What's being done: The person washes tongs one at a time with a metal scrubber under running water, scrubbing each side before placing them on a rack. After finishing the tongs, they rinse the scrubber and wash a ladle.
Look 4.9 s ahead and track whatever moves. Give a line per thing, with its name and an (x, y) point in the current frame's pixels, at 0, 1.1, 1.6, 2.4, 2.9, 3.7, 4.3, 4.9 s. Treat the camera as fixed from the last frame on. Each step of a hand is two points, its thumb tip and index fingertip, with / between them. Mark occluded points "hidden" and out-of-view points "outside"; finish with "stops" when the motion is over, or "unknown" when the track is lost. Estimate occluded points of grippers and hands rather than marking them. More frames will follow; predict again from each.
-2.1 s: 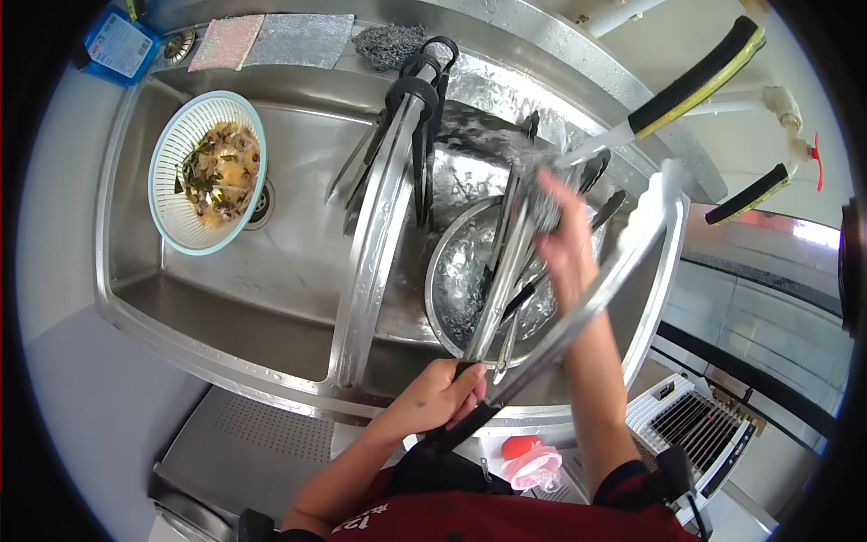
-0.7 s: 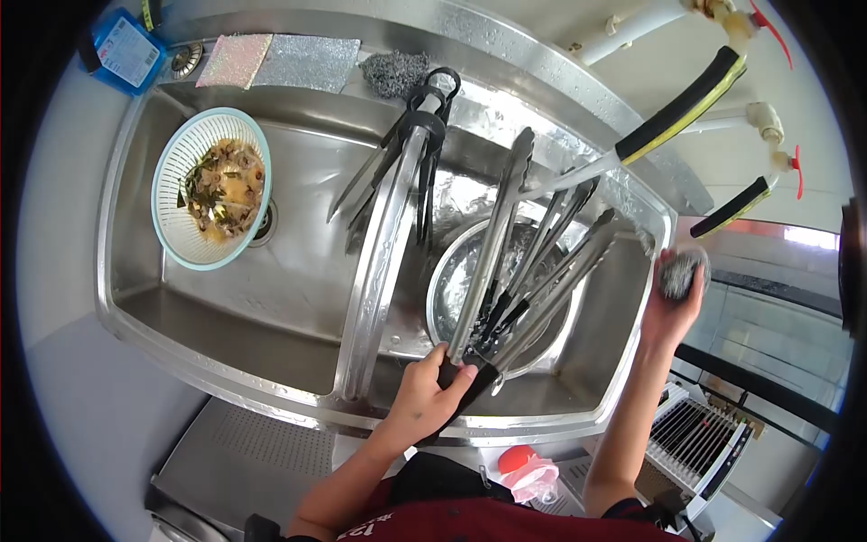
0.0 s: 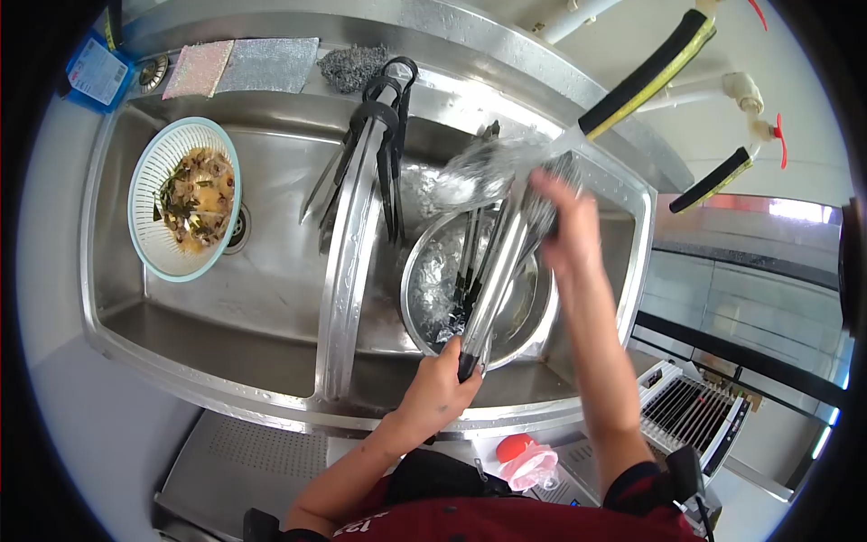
steel tongs with black handle: (490, 295) (484, 301) (475, 374) (562, 219) (336, 280) (354, 195) (361, 181) (355, 196)
steel wool scrubber: (549, 201) (548, 238) hidden hidden hidden hidden (526, 310) (519, 302)
left hand: (480, 370)/(465, 355) (467, 383)/(458, 373) (475, 430)/(461, 404) (506, 118)/(525, 136) unknown
right hand: (536, 182)/(527, 181) (539, 229)/(529, 226) (558, 382)/(569, 343) (606, 272)/(623, 272) (474, 321)/(509, 265) (498, 364)/(500, 352) (508, 350)/(514, 339) (509, 321)/(516, 295)

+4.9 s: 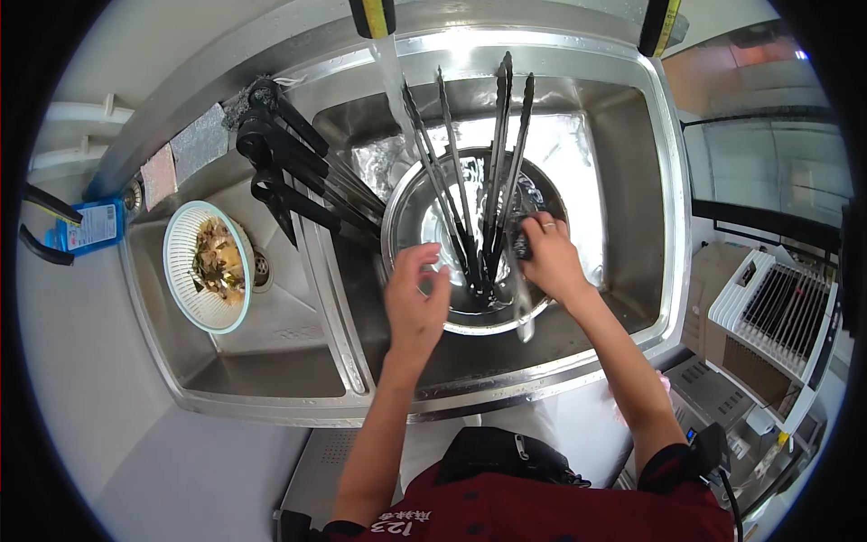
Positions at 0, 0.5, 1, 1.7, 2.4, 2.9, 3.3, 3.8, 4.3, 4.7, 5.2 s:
steel tongs with black handle: (442, 201) (451, 215) (433, 236) (428, 277) (457, 307) (436, 300) (424, 296) (428, 288) (424, 299) (405, 261) (418, 269)
steel wool scrubber: (526, 240) (543, 290) (528, 261) (432, 248) (397, 158) (411, 210) (397, 237) (401, 134) (483, 74) (417, 288) (400, 126)
left hand: (441, 267)/(432, 248) (465, 250)/(451, 241) (417, 281)/(416, 268) (429, 316)/(436, 318) (459, 356)/(463, 355) (441, 348)/(445, 351) (427, 335)/(432, 338) (432, 336)/(439, 339) (430, 360)/(431, 361) (447, 371)/(423, 355) (447, 382)/(430, 361)
right hand: (529, 264)/(525, 232) (554, 300)/(548, 275) (533, 300)/(529, 239) (442, 265)/(457, 220) (403, 152)/(404, 153) (410, 188)/(407, 200) (393, 213)/(397, 217) (399, 119)/(400, 129) (485, 42)/(476, 43) (435, 286)/(458, 254) (397, 122)/(400, 123)

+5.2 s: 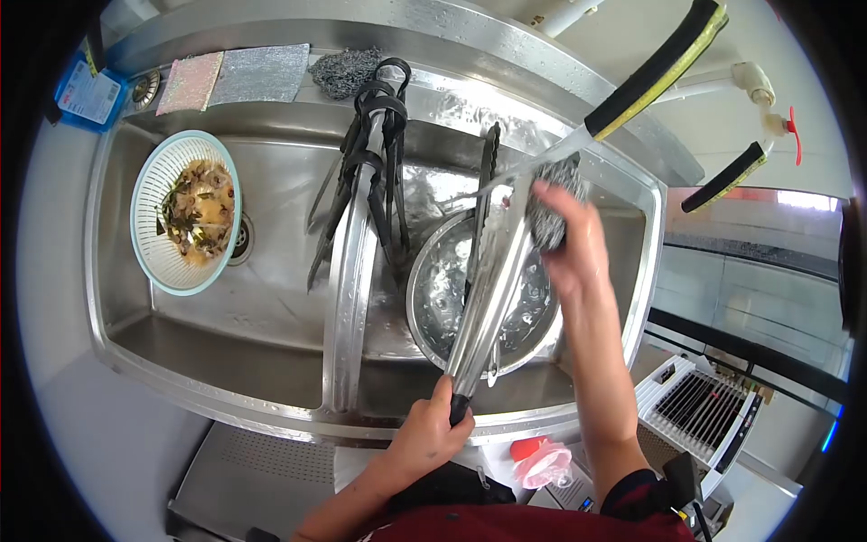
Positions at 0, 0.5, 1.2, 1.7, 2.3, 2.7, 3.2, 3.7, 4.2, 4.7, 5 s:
steel tongs with black handle: (485, 312) (474, 317) (470, 316) (475, 323) (488, 319) (507, 334) (471, 325) (483, 340) (493, 335) (463, 307) (486, 298)
steel wool scrubber: (553, 201) (503, 288) (490, 306) (506, 305) (517, 337) (510, 322) (474, 285) (496, 254) (518, 218) (630, 320) (519, 325)
left hand: (470, 414)/(454, 394) (465, 402)/(449, 388) (465, 397)/(448, 380) (467, 399)/(451, 378) (459, 391)/(470, 396) (472, 381)/(472, 382) (453, 388)/(448, 392) (457, 397)/(453, 402) (470, 393)/(465, 395) (459, 374)/(440, 359) (482, 396)/(458, 380)
right hand: (545, 194)/(527, 188) (491, 270)/(480, 261) (476, 297)/(463, 283) (490, 296)/(483, 285) (506, 329)/(490, 311) (518, 316)/(499, 307) (458, 278)/(453, 270) (489, 235)/(484, 227) (517, 197)/(500, 203) (644, 313)/(628, 294) (527, 317)/(522, 298)

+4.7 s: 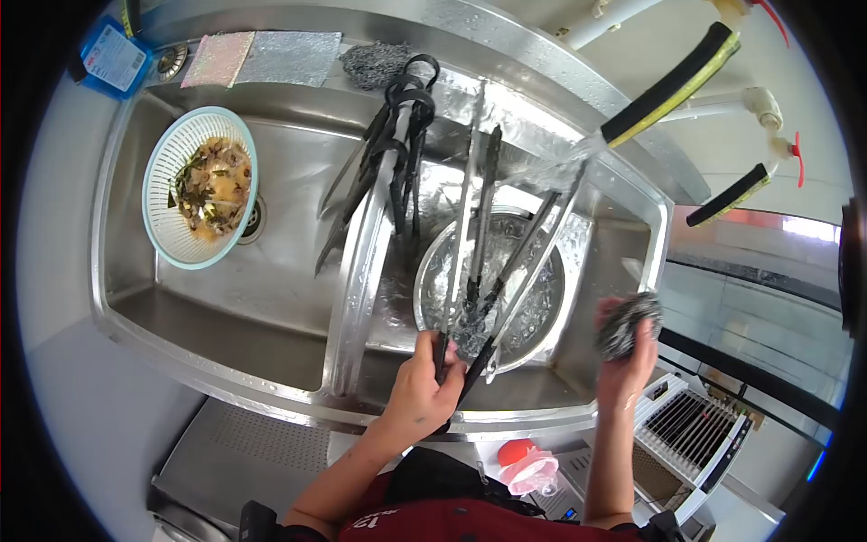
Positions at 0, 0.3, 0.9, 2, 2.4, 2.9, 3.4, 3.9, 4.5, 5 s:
steel tongs with black handle: (471, 298) (494, 291) (492, 290) (501, 313) (497, 326) (486, 327) (480, 328) (486, 334) (464, 332) (557, 314)
steel wool scrubber: (630, 324) (524, 319) (513, 322) (529, 296) (558, 239) (529, 265) (526, 255) (547, 272) hidden hidden
left hand: (462, 363)/(445, 347) (483, 387)/(461, 369) (481, 378)/(462, 363) (490, 395)/(474, 369) (488, 406)/(472, 383) (475, 412)/(461, 383) (468, 411)/(458, 392) (472, 425)/(460, 402) (426, 422)/(416, 404) (549, 331)/(560, 336)
right hand: (644, 317)/(630, 299) (533, 311)/(529, 294) (497, 325)/(509, 296) (549, 285)/(514, 267) (548, 222)/(533, 222) (520, 249)/(508, 235) (517, 239)/(502, 228) (542, 257)/(528, 249) (559, 321)/(554, 310) (581, 331)/(599, 306)

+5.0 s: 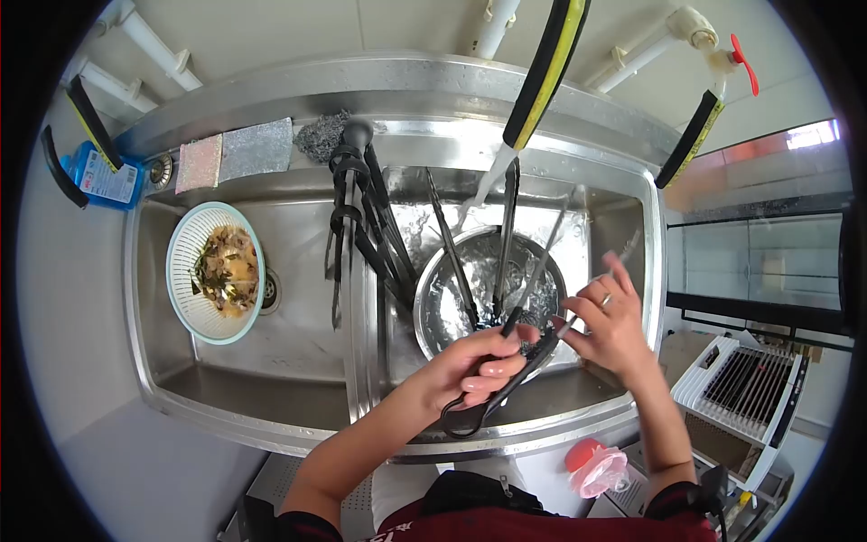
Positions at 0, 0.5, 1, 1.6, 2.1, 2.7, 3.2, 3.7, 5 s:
steel tongs with black handle: (535, 318) (566, 231) (536, 207) (237, 352) (359, 283) (356, 260) stops
steel tongs with black handle: (481, 271) (481, 271) (481, 271) (481, 271) (481, 271) (481, 271) (481, 271) (479, 286) (486, 322)
steel wool scrubber: hidden (516, 322) hidden hidden hidden hidden (526, 328) (554, 324) (494, 309)
left hand: (513, 339)/(530, 340) (459, 156)/(475, 172) (474, 156)/(471, 157) (144, 364)/(141, 351) (355, 281)/(349, 241) (322, 207)/(322, 193) (343, 228)/(332, 203) (482, 318)/(466, 306) (472, 354)/(471, 361)
right hand: (567, 329)/(574, 301) (574, 253)/(590, 248) (545, 231)/(556, 211) (509, 336)/(516, 310) (510, 376)/(512, 361) (520, 374)/(521, 360) (521, 342)/(527, 308) (555, 342)/(572, 297) (482, 316)/(495, 288)

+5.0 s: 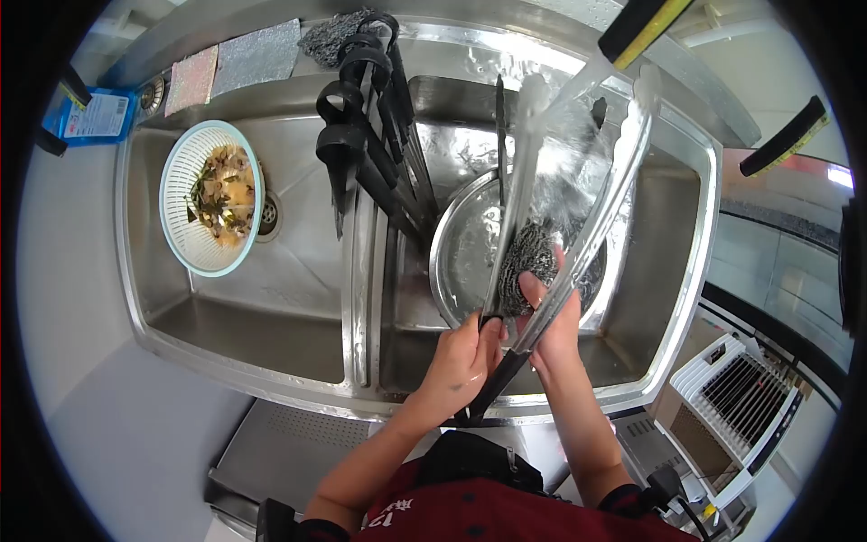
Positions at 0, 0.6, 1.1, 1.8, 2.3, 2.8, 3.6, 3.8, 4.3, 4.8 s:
steel tongs with black handle: (522, 287) (519, 303) (526, 312) (528, 329) (500, 317) (503, 323) (495, 278) (492, 279) (484, 270) (489, 278)
steel wool scrubber: (530, 267) (546, 228) (556, 160) (551, 210) (512, 250) (603, 126) (536, 215) (529, 195) (493, 277) (514, 237)
left hand: (498, 323)/(495, 331) (494, 345)/(490, 355) (494, 367)/(490, 381) (490, 381)/(486, 395) (481, 363)/(481, 382) (470, 380)/(464, 387) (487, 375)/(464, 346) (483, 378)/(466, 354) (476, 370)/(456, 340) (481, 376)/(463, 365)
right hand: (517, 277)/(535, 243) (528, 217)/(518, 205) (547, 153)/(526, 149) (542, 190)/(530, 185) (502, 239)/(495, 234) (613, 102)/(603, 99) (509, 207)/(513, 190) (503, 185)/(490, 176) (471, 251)/(465, 236) (494, 226)/(483, 221)

